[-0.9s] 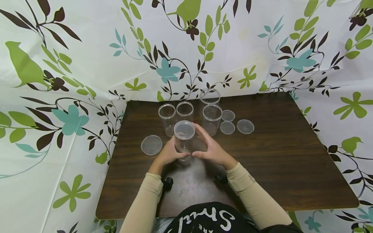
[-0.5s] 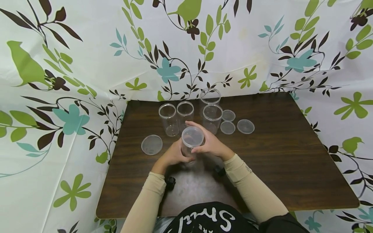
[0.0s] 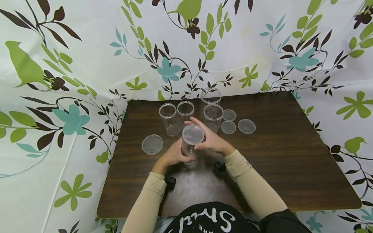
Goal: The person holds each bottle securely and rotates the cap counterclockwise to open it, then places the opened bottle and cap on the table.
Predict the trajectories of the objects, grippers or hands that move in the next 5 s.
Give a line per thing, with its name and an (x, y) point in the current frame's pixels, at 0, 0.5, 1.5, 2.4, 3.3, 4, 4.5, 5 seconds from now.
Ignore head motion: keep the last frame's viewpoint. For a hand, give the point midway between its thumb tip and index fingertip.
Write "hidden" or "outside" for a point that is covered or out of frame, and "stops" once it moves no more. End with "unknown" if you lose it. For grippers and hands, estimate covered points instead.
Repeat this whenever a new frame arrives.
clear plastic jar: (191, 147) (184, 141) (190, 147) (186, 141) (190, 152) (183, 143) (187, 144) (188, 144)
translucent round jar lid: (193, 134) (183, 127) (192, 136) (186, 128) (192, 139) (182, 129) (180, 132) (161, 142)
left hand: (192, 148) (184, 143) (192, 149) (186, 143) (193, 155) (185, 145) (188, 147) (188, 148)
right hand: (191, 132) (194, 136) (186, 139) (192, 134) (187, 142) (193, 133) (185, 137) (186, 135)

